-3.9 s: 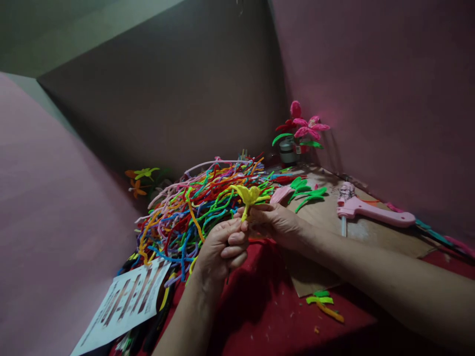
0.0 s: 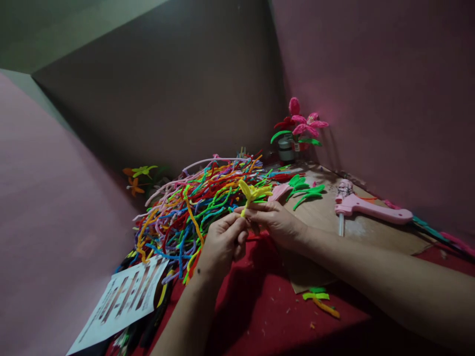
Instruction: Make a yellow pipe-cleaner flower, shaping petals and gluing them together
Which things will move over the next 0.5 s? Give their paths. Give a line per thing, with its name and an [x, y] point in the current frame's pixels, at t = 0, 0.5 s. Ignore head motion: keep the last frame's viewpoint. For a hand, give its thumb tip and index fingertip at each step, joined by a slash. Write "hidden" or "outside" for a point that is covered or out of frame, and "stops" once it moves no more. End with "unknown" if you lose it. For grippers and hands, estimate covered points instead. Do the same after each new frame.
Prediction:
left hand: [246, 219]/[248, 230] [248, 222]/[249, 220]

